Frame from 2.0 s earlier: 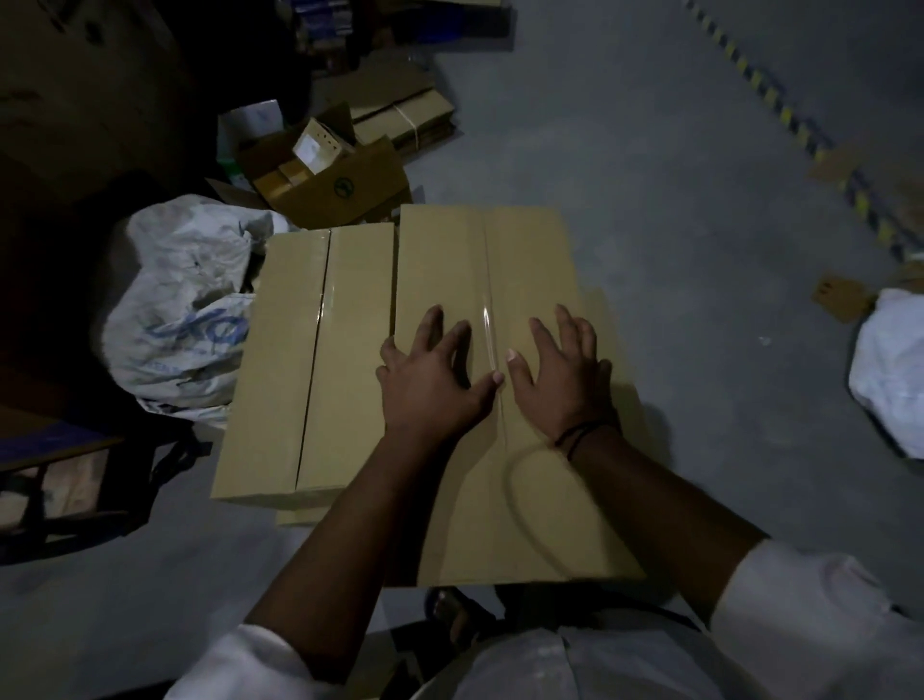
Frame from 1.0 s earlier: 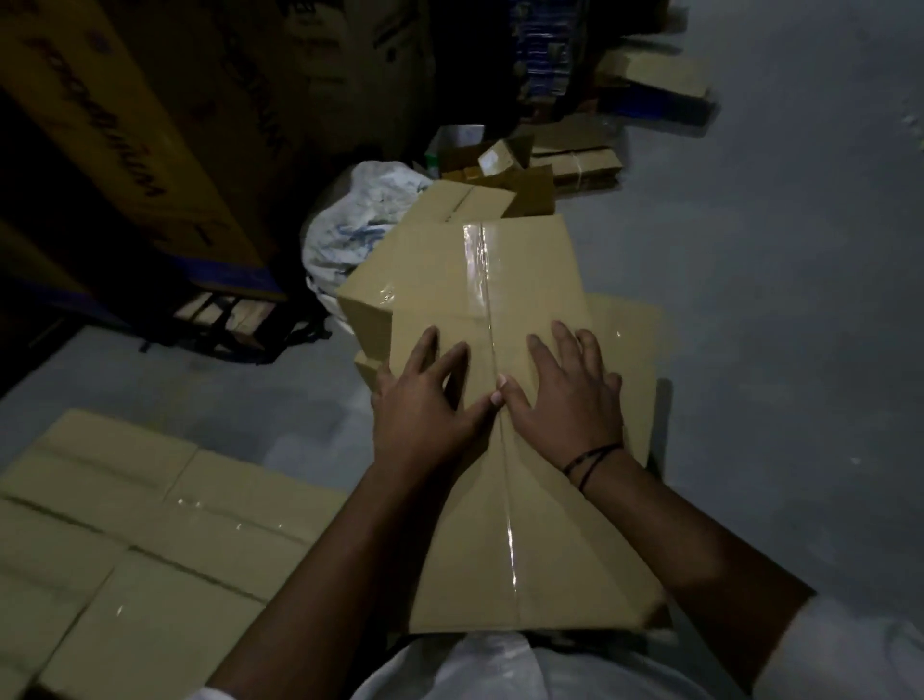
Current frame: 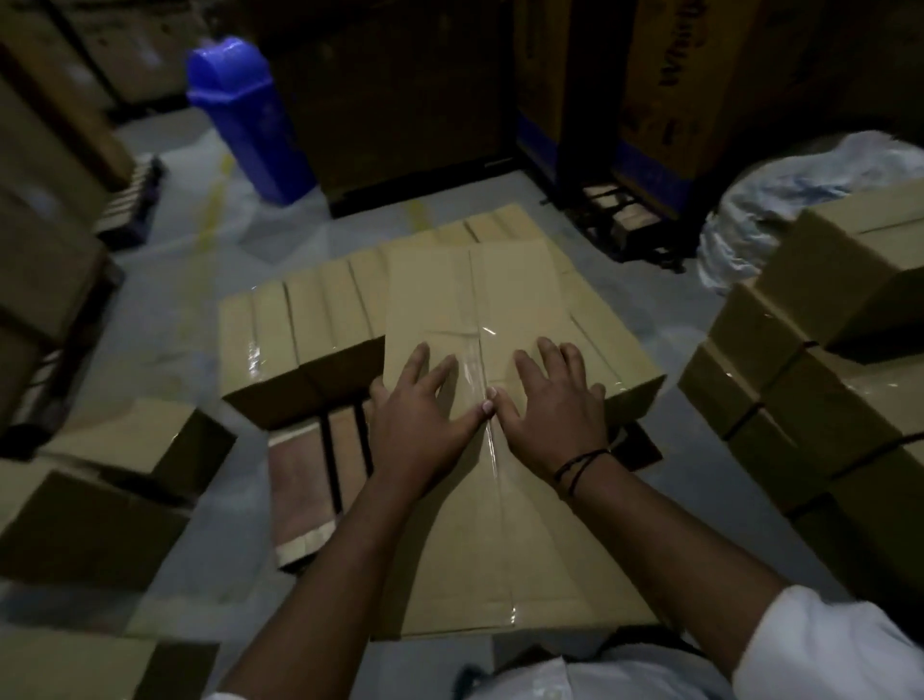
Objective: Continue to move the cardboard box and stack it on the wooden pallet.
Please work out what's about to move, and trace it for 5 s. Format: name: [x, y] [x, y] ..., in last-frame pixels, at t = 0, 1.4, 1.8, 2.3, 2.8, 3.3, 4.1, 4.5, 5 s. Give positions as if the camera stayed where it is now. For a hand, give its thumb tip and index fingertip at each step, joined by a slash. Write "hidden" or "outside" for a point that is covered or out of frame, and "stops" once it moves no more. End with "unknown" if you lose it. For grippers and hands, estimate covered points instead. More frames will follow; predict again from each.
taped brown cardboard box: [491, 419] [453, 372] [419, 351] [421, 362] [428, 371] [430, 379] [428, 378] [431, 385] [435, 390]
left hand: [491, 401]/[450, 354] [448, 350]/[405, 329] [421, 348]/[384, 329] [425, 378]/[400, 352] [432, 388]/[410, 364] [433, 396]/[414, 375] [441, 426]/[420, 397] [441, 458]/[427, 430] [444, 467]/[423, 438]
right hand: [497, 387]/[521, 353] [451, 343]/[467, 312] [419, 336]/[435, 312] [427, 363]/[438, 342] [433, 372]/[442, 353] [436, 380]/[445, 362] [461, 429]/[471, 399] [497, 460]/[495, 426] [509, 461]/[501, 434]

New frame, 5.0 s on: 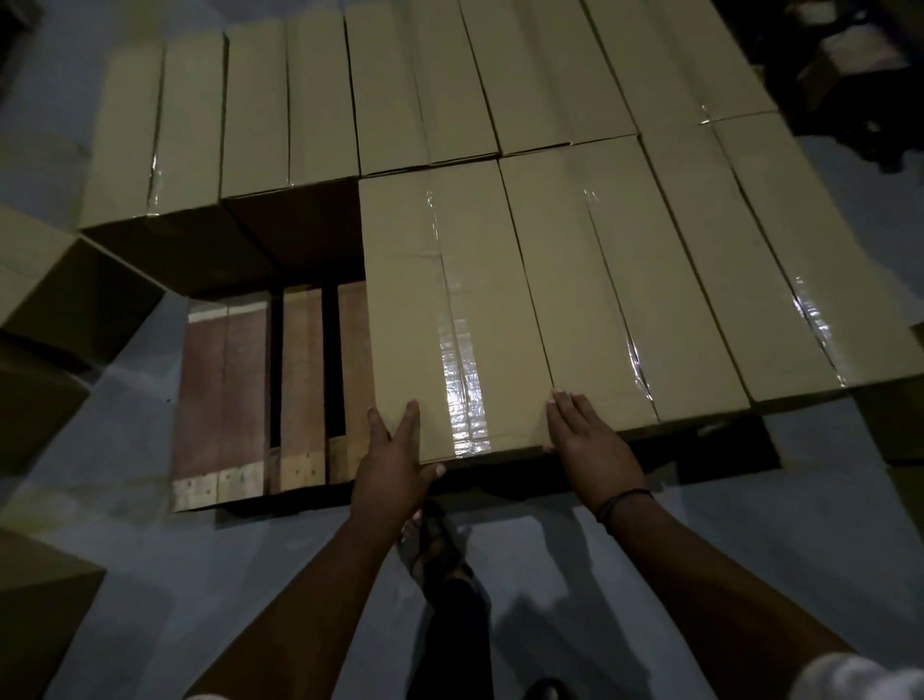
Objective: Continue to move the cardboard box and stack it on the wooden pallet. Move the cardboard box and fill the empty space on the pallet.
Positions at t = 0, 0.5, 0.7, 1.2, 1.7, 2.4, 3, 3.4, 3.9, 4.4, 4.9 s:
taped brown cardboard box: [453, 310] [452, 304] [450, 300] [449, 295] [454, 213] stops
left hand: [441, 465]/[411, 399] [440, 459]/[412, 394] [437, 431]/[392, 387] [420, 415]/[371, 373] [504, 379]/[462, 327] unknown
right hand: [565, 470]/[561, 417] [574, 467]/[560, 415] [535, 436]/[550, 405] [539, 419]/[554, 392] [582, 406]/[608, 343] unknown

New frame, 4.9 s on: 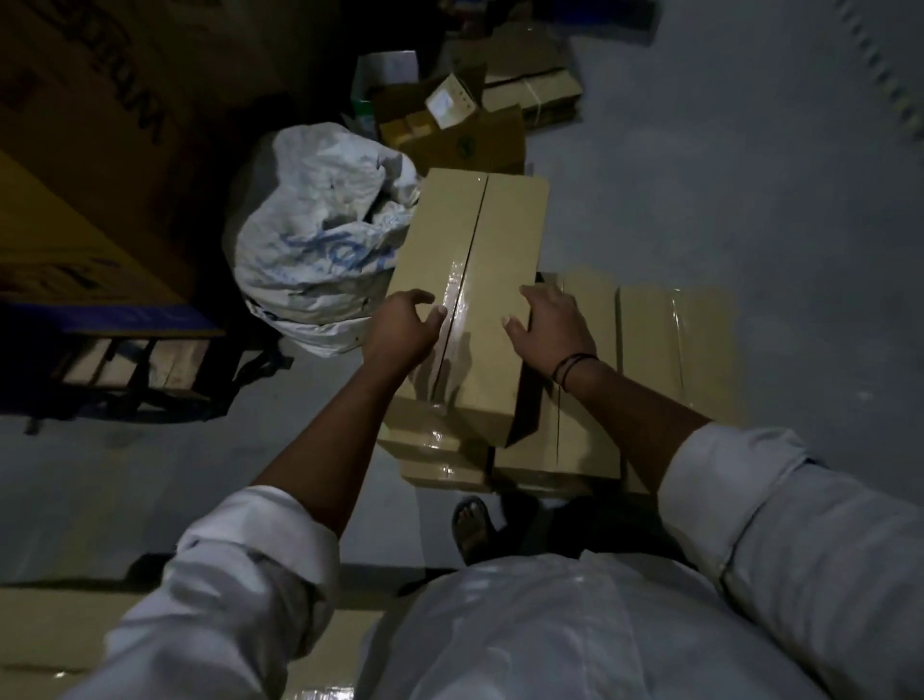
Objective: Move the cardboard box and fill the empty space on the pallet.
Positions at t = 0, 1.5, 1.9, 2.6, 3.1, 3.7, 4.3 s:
taped brown cardboard box: [462, 296] [485, 312] [488, 313] [440, 368] [369, 587] outside outside
left hand: [443, 306]/[429, 297] [466, 306]/[450, 259] [486, 306]/[453, 265] [531, 433]/[435, 388] outside unknown
right hand: [508, 318]/[524, 289] [482, 295]/[515, 272] [488, 289]/[523, 263] [508, 404]/[514, 339] outside/[437, 624] outside unknown

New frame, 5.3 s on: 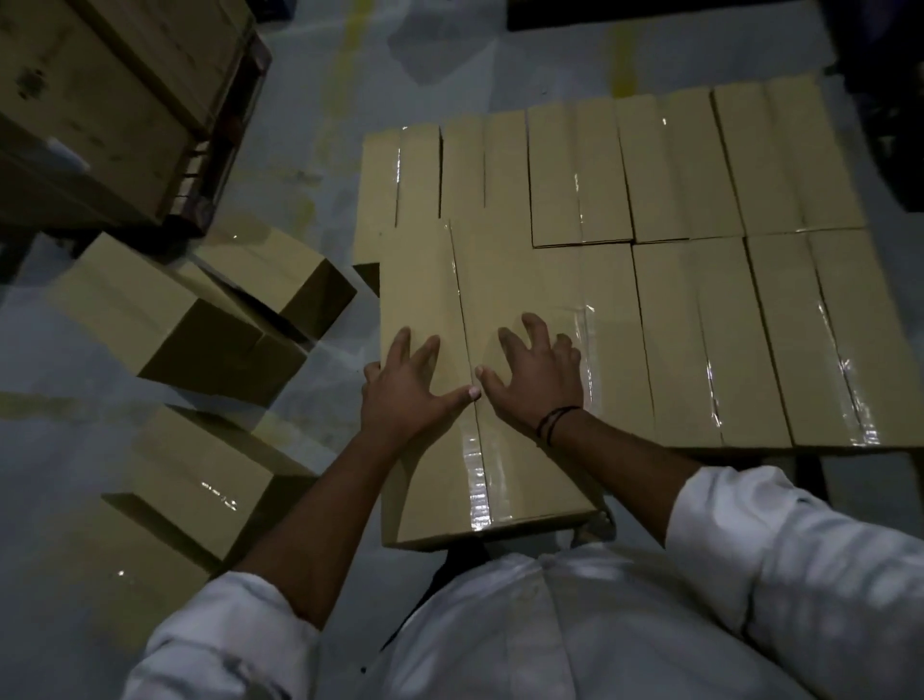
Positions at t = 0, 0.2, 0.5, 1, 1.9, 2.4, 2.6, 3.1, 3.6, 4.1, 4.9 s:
taped brown cardboard box: [471, 375] [468, 375] [476, 381] [480, 399] [495, 377] [495, 370] [495, 373] [495, 359] stops
left hand: [477, 387]/[431, 336] [445, 380]/[409, 332] [425, 371]/[403, 322] [449, 378]/[428, 336] [476, 364]/[458, 325] [480, 378]/[462, 334] [482, 381]/[464, 337] [483, 385]/[465, 341] [478, 417]/[455, 368] [478, 416]/[455, 366] [468, 412]/[450, 366]
right hand: [482, 369]/[504, 333] [451, 363]/[480, 332] [434, 357]/[466, 333] [453, 365]/[482, 338] [484, 352]/[503, 333] [486, 360]/[509, 337] [486, 364]/[510, 338] [488, 402]/[515, 370] [514, 450]/[522, 402] [519, 456]/[524, 408] [500, 426]/[521, 394]

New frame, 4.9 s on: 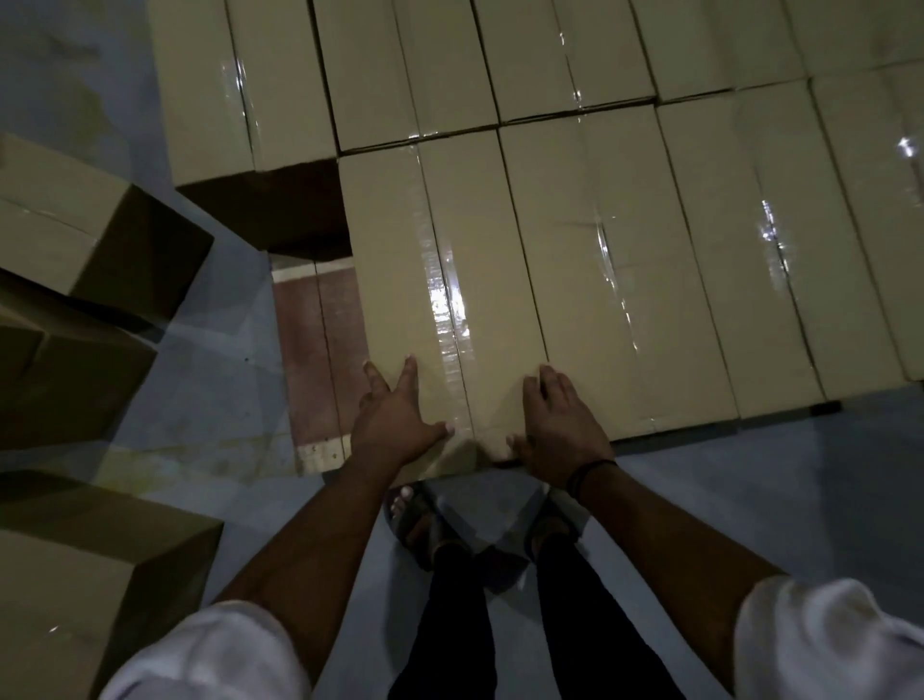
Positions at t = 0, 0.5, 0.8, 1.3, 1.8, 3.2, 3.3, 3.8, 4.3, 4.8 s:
taped brown cardboard box: [445, 303] [450, 273] stops
taped brown cardboard box: [79, 592] [79, 592] [79, 592] [79, 592] [79, 592] [79, 592] [79, 592] [63, 558] [81, 545] [49, 579]
left hand: [454, 425]/[405, 350] [391, 492]/[334, 404] [218, 680]/[150, 561] outside outside outside outside outside outside outside
right hand: [510, 438]/[532, 377] [438, 474]/[462, 366] [308, 620]/[302, 464] outside outside outside outside outside outside outside

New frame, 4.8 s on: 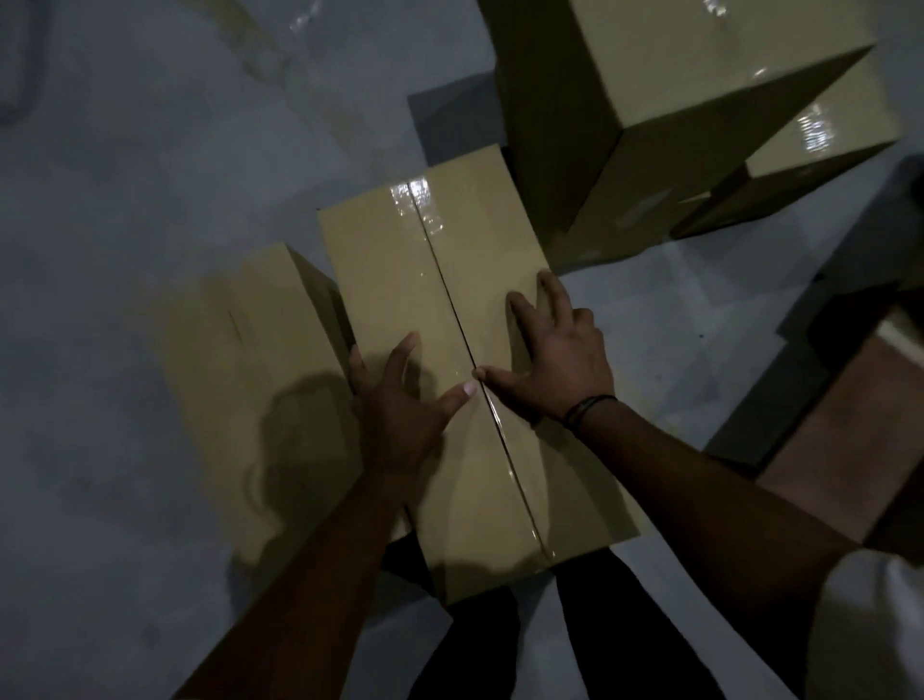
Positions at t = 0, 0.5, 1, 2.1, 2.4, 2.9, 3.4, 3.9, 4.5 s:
taped brown cardboard box: [474, 368] [528, 427] [723, 599] outside outside outside outside outside outside
left hand: [473, 387]/[416, 336] [558, 489]/[471, 383] outside/[820, 586] outside outside outside outside outside outside
right hand: [479, 371]/[515, 293] [553, 454]/[619, 347] outside outside outside outside outside outside outside

